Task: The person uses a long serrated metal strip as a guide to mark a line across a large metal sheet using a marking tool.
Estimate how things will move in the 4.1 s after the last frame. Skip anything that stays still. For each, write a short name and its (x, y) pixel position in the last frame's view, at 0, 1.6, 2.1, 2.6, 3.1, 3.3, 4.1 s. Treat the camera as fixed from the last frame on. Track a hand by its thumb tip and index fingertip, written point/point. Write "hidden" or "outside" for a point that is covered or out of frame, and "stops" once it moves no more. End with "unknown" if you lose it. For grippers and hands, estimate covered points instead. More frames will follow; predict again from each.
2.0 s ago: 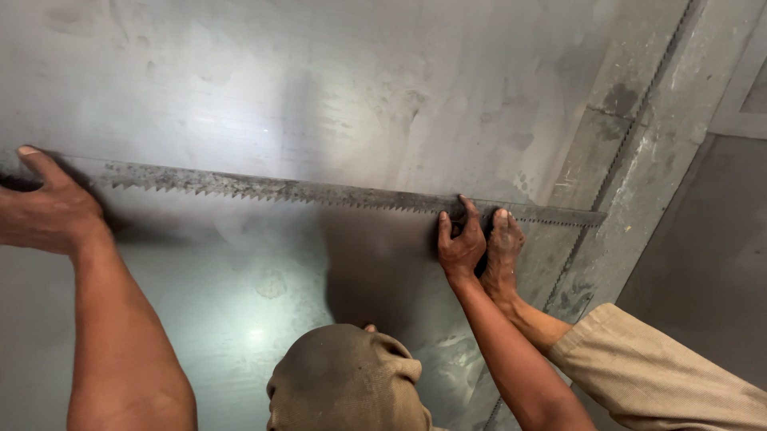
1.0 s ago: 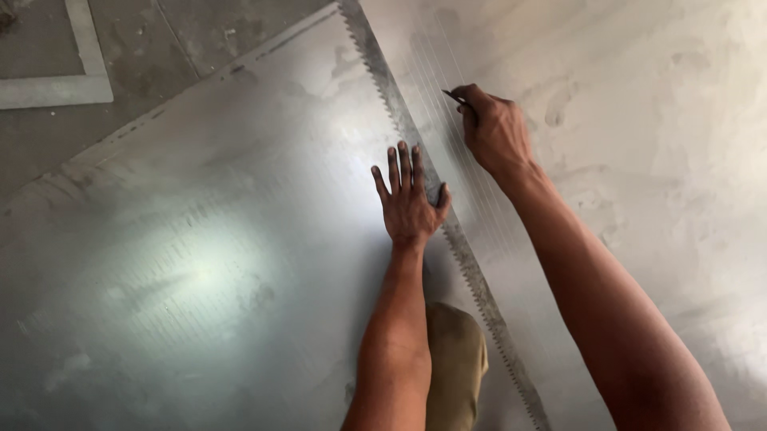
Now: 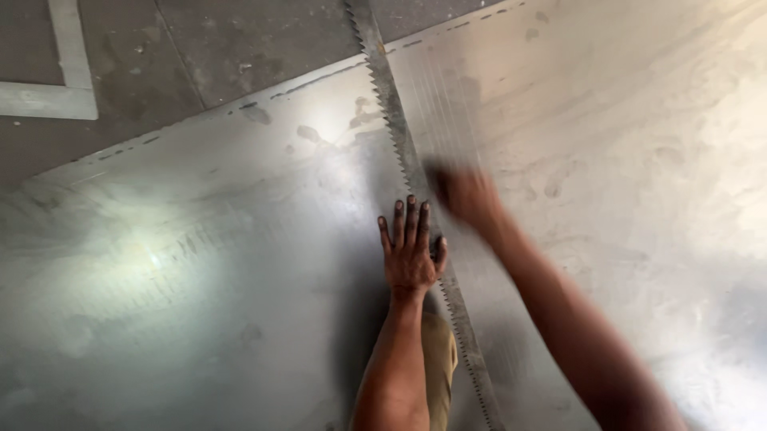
long serrated metal strip: (451, 293) (448, 306) (450, 324) (452, 342) (341, 323) (339, 328) (332, 366)
small dark marking tool: (433, 174) (486, 340) outside hidden hidden hidden outside
right hand: (434, 178)/(429, 166) (494, 360)/(485, 346) outside outside outside outside outside

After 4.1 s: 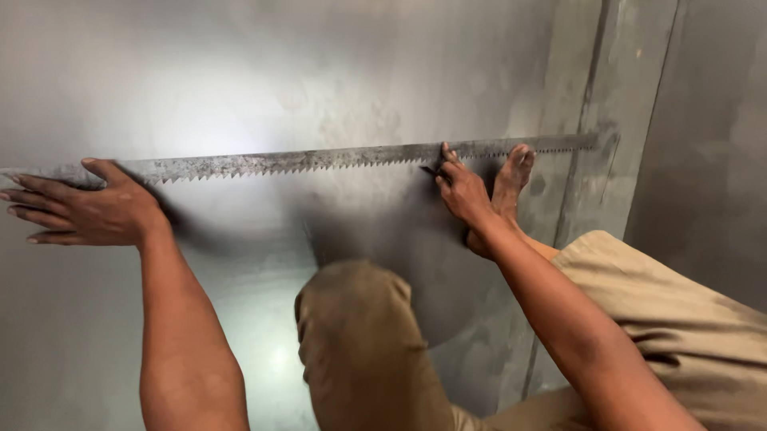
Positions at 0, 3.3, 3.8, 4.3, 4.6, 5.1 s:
long serrated metal strip: (246, 164) (277, 235) (282, 227) (279, 223) (261, 223) (241, 220)
left hand: (88, 161)/(18, 183) (104, 251)/(112, 258) (89, 230)/(114, 255) (92, 231)/(39, 245) (95, 221)/(29, 237) (100, 213)/(32, 231)
right hand: (436, 176)/(442, 166) (442, 232)/(456, 215) (444, 223)/(458, 205) (443, 222)/(456, 205) (442, 216)/(457, 199) (449, 191)/(463, 178)

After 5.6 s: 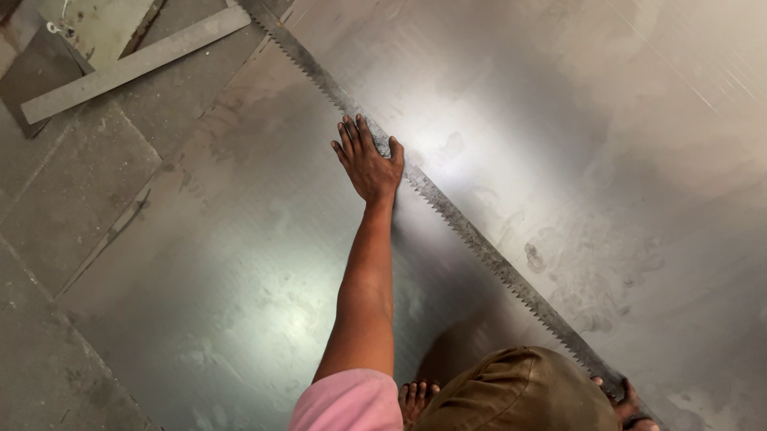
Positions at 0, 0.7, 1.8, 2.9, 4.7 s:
left hand: (391, 140)/(357, 118) (392, 140)/(359, 116) (370, 237)/(347, 212) outside unknown
right hand: (617, 367)/(645, 373) (618, 383)/(650, 387) (547, 388)/(592, 392) (570, 321)/(563, 298) (512, 28)/(538, 14)

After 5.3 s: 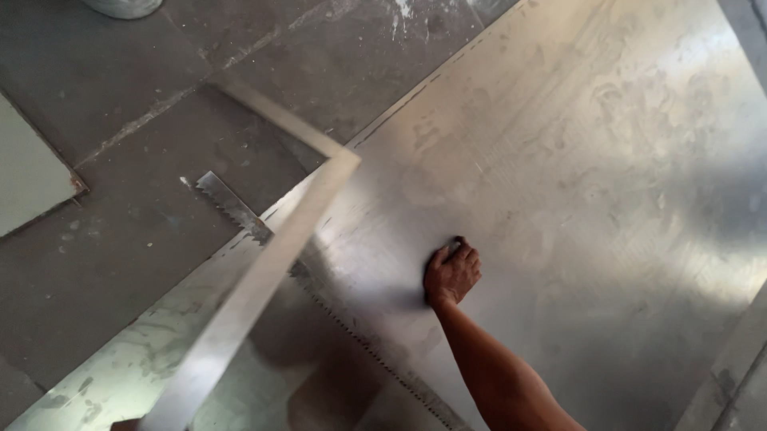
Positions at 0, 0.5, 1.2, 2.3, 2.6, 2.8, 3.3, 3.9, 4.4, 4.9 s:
long serrated metal strip: (401, 375) (401, 375) (401, 375) (401, 375) (401, 375) (401, 375) (437, 396) (410, 381) (375, 378) (396, 395)
L-shaped metal square: hidden (376, 205) (372, 200) (427, 170) (482, 205) (497, 232) stops
small dark marking tool: (454, 245) (454, 248) (458, 249) (455, 251) (451, 282) (448, 305) hidden hidden hidden hidden
right hand: (444, 246)/(461, 239) (445, 250)/(461, 242) (449, 250)/(466, 241) (444, 249)/(463, 241) (445, 254)/(461, 241) (445, 308)/(454, 290) outside outside outside outside

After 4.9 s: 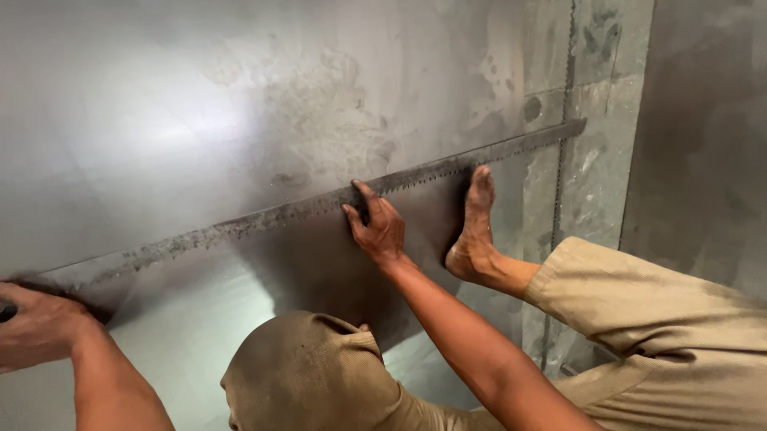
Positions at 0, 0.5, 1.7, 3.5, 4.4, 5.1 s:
long serrated metal strip: (216, 235) (211, 237) (176, 226) (179, 243) (201, 238) (283, 220)
small dark marking tool: hidden hidden outside (317, 189) (529, 139) (543, 178)
right hand: (345, 207)/(356, 181) (347, 207)/(358, 182) outside (345, 189)/(323, 186) (539, 147)/(521, 137) (458, 176)/(457, 166)

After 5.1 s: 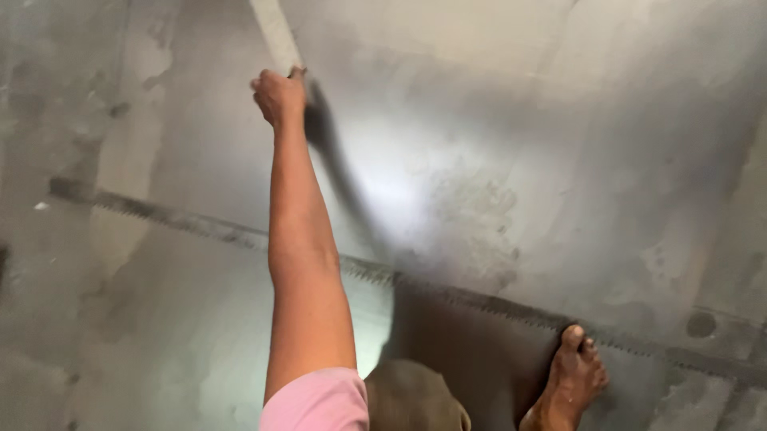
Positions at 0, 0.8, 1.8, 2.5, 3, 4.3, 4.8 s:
L-shaped metal square: (271, 22) (295, 14) (668, 300) (674, 270) (669, 274) (680, 263) (684, 270)
small dark marking tool: (691, 409) outside hidden hidden hidden hidden hidden
left hand: (295, 65)/(266, 77) (317, 56)/(300, 71) (447, 237)/(441, 169) (415, 233)/(405, 156) (408, 228)/(403, 153) (413, 233)/(406, 157) (415, 235)/(410, 158)
right hand: (577, 344)/(582, 334) outside (635, 386)/(630, 376) (623, 362)/(644, 372) (618, 358)/(636, 374) (626, 357)/(648, 368) (630, 361)/(649, 378)

